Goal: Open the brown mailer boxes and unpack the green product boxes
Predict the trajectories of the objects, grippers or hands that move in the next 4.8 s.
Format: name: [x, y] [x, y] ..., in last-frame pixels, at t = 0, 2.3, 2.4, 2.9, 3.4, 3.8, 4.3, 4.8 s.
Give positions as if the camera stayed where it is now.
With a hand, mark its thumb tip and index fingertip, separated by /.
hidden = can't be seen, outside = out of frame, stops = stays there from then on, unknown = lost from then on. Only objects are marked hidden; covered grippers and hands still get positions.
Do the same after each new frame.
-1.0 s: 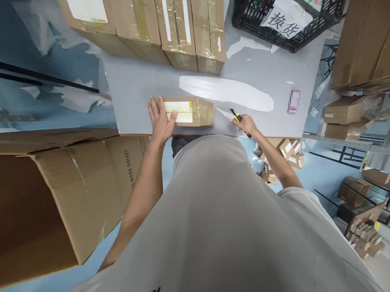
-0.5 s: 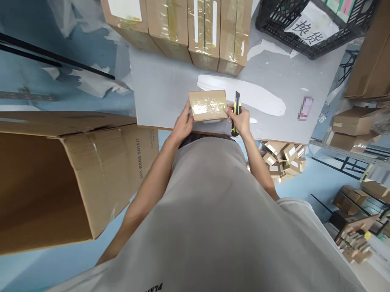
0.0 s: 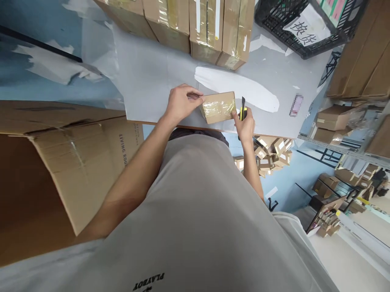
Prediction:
yellow and black utility knife: hidden [207, 127] [212, 128] [237, 122] [238, 122] [237, 123] [237, 124] hidden
left hand: [203, 100]/[202, 95] [201, 98]/[200, 97] [202, 97]/[200, 97] [211, 100]/[210, 93] [228, 121]/[229, 117] stops

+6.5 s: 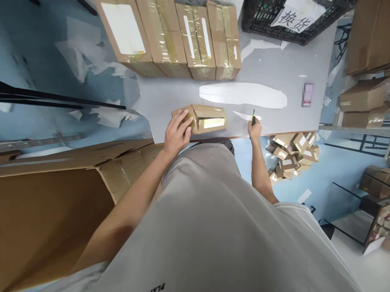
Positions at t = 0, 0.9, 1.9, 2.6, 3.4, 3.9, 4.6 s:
small brown cardboard mailer box: [202, 119] [213, 113] [214, 116] [212, 124] [211, 121] stops
white foam packing wrap: hidden [210, 120] [210, 120] [210, 120] [209, 115] [271, 82] [246, 97]
left hand: [189, 127]/[193, 120] [197, 115]/[197, 119] [202, 130]/[206, 125] [195, 127]/[198, 115] [205, 119]/[212, 100] [240, 94]/[250, 87] [227, 108]/[234, 106]
right hand: [251, 122]/[251, 119] [237, 114]/[233, 120] [233, 120]/[232, 100] [233, 125]/[226, 118] [217, 122]/[213, 105] [250, 96]/[257, 80] [242, 109]/[258, 101]

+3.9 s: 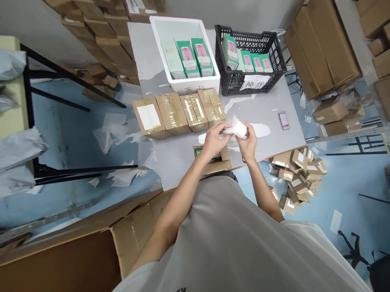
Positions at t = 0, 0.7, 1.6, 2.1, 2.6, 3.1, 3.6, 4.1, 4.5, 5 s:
small brown cardboard mailer box: [211, 159] [211, 159] [212, 159] [210, 159] [211, 173] stops
white foam packing wrap: [236, 129] [231, 136] [227, 139] stops
green product box with pink bottle picture: [204, 153] [204, 153] [204, 153] [207, 160] [207, 165] [173, 197] [161, 227] [171, 218] [186, 222] [205, 197]
left hand: [227, 135]/[233, 128] [222, 146]/[227, 142] [202, 157]/[206, 149] [202, 154]/[206, 152] [200, 161]/[205, 151] [193, 143]/[183, 121] [187, 145]/[189, 133] [185, 148]/[184, 133] [204, 169]/[194, 146] [200, 162]/[205, 156]
right hand: [235, 134]/[237, 123] [235, 143]/[246, 134] [230, 151]/[226, 148] [222, 155]/[219, 148] [226, 156]/[217, 146] [219, 156]/[217, 143] [215, 162]/[214, 155] [221, 156]/[218, 158] [232, 134]/[229, 136] [215, 129]/[215, 125]

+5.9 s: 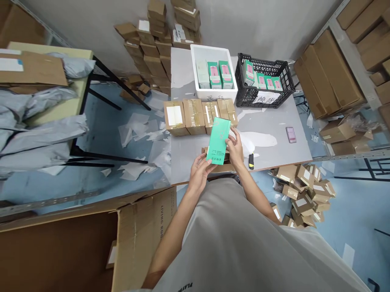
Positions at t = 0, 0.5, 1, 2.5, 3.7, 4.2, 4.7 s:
green product box with pink bottle picture: [218, 141] [215, 141] [217, 141] [214, 142] [213, 142] [203, 145] [205, 145]
left hand: [210, 159]/[205, 155] [214, 161]/[194, 147] [211, 159]/[208, 154] [212, 159]/[210, 154] [213, 161]/[202, 150] [190, 158]/[200, 156] [194, 159]/[199, 157]
right hand: [224, 136]/[229, 128] [214, 140]/[230, 126] [218, 139]/[226, 126] [217, 142]/[223, 129] [214, 143]/[223, 127] [209, 146]/[210, 131] [209, 143]/[211, 130]

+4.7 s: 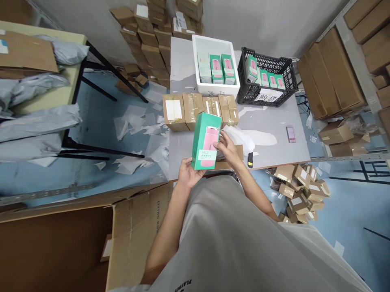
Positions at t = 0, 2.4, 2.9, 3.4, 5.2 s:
green product box with pink bottle picture: [206, 142] [217, 144] [239, 139] [253, 133] [261, 70]
left hand: [193, 156]/[199, 155] [218, 128]/[211, 121] [244, 159]/[240, 145] [252, 146]/[244, 142] [206, 149]/[193, 152]
right hand: [210, 141]/[212, 127] [219, 143]/[214, 146] unknown

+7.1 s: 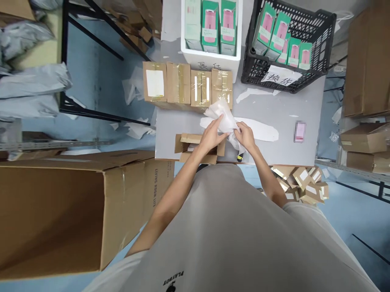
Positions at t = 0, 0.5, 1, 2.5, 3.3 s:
white foam packing wrap: [224, 122] [244, 120] [236, 129] [223, 147] [199, 157]
left hand: [228, 133]/[223, 116] [204, 117]/[196, 107] [225, 129]/[225, 125] [207, 128]/[209, 134] [187, 156]/[189, 156]
right hand: [234, 128]/[231, 127] [266, 123]/[265, 127] [246, 127]/[245, 129] [228, 137]/[228, 134] [214, 155]/[209, 158]

